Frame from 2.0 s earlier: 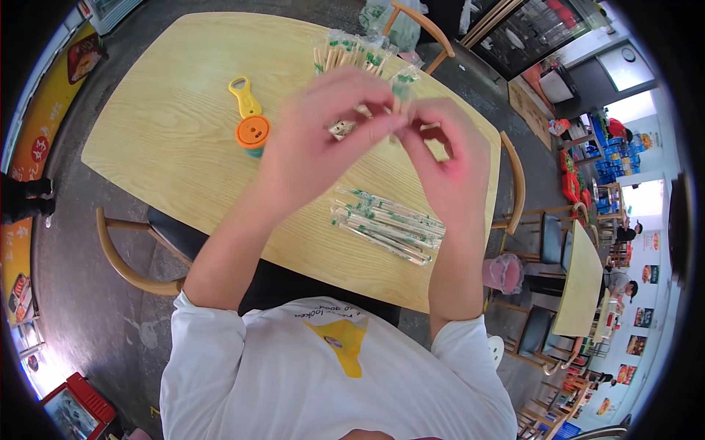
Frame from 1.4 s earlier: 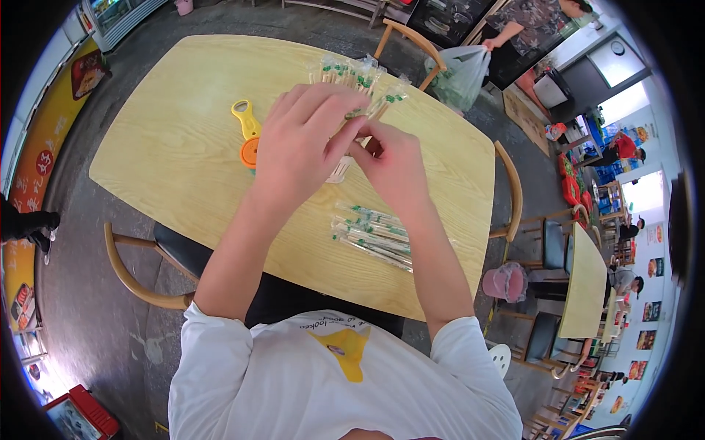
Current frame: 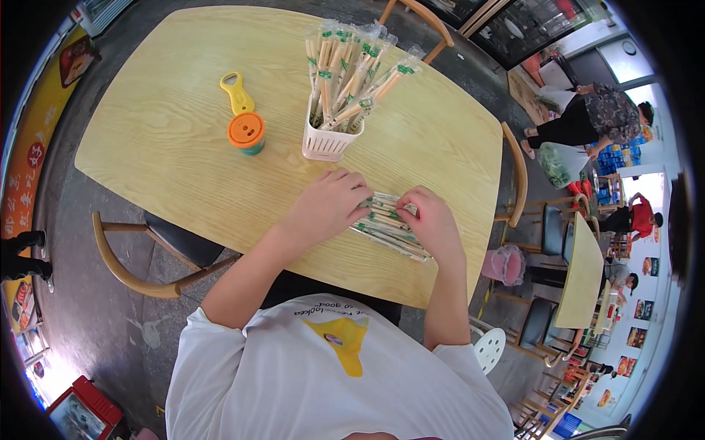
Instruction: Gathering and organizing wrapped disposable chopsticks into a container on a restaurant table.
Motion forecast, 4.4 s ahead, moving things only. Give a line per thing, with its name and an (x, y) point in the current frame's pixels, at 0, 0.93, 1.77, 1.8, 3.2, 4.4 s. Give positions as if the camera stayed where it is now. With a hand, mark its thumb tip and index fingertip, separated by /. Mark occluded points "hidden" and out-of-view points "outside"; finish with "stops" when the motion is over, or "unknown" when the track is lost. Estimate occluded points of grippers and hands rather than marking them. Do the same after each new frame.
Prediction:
wrapped disposable chopsticks: (388, 199) (391, 197) (399, 172) (400, 170) (380, 188) (331, 104)
left hand: (367, 213)/(369, 197) (358, 202)/(368, 197) (353, 187)/(356, 177) (351, 186)/(354, 178) (348, 200)/(356, 184) (332, 125)/(327, 105)
right hand: (400, 213)/(404, 207) (405, 204)/(405, 196) (475, 179)/(475, 170) (475, 180)/(475, 168) (413, 181)/(407, 166) (357, 107)/(359, 88)

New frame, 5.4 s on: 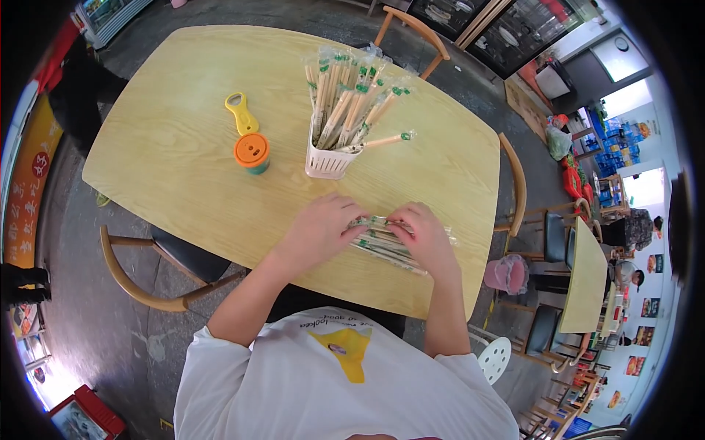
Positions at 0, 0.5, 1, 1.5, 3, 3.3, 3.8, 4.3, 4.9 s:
wrapped disposable chopsticks: (384, 221) (382, 217) (398, 209) (379, 171) hidden hidden hidden hidden hidden
wrapped disposable chopsticks: hidden hidden hidden hidden hidden (379, 218) (371, 187) (346, 146) (344, 123)
left hand: (365, 230)/(364, 217) (369, 225)/(367, 214) (368, 220)/(370, 201) (354, 166)/(359, 153) (360, 226)/(363, 208) (359, 222)/(361, 203) (370, 197)/(375, 177) (346, 156)/(349, 140) (342, 124)/(348, 102)
right hand: (390, 229)/(398, 222) (388, 225)/(389, 215) (426, 208)/(427, 191) (384, 182)/(394, 151) (389, 221)/(393, 213) (391, 221)/(394, 214) (381, 204)/(383, 189) (361, 168)/(360, 148) (345, 130)/(346, 116)

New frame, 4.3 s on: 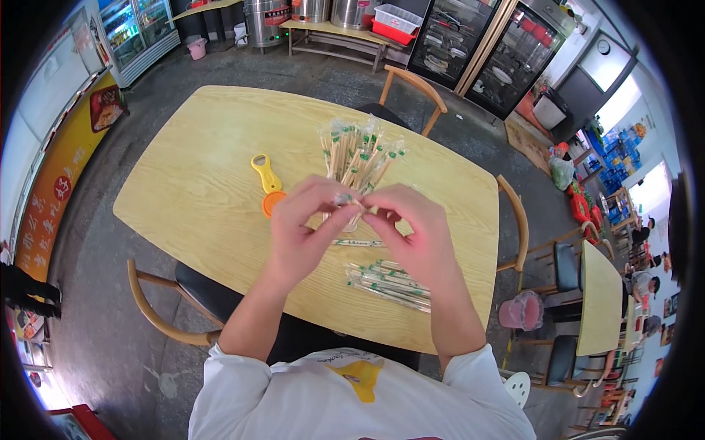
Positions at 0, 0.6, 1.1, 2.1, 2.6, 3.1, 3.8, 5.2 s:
wrapped disposable chopsticks: (355, 203) (353, 184) hidden hidden hidden hidden hidden hidden
wrapped disposable chopsticks: (357, 242) (357, 242) (357, 242) (348, 230) (355, 178) hidden hidden hidden
wrapped disposable chopsticks: hidden hidden hidden hidden hidden hidden (394, 271) (353, 188)
left hand: (355, 212)/(356, 198) (351, 185)/(354, 167) (325, 230)/(321, 211) (335, 231)/(329, 220) (353, 184)/(359, 161) (345, 197)/(351, 182) (375, 273)/(376, 260) (345, 194)/(345, 182)
right hand: (367, 221)/(365, 204) (354, 190)/(355, 178) (382, 241)/(381, 224) (368, 246)/(368, 235) (350, 194)/(353, 183) (400, 234)/(402, 225) (406, 274)/(408, 269) (351, 197)/(361, 191)

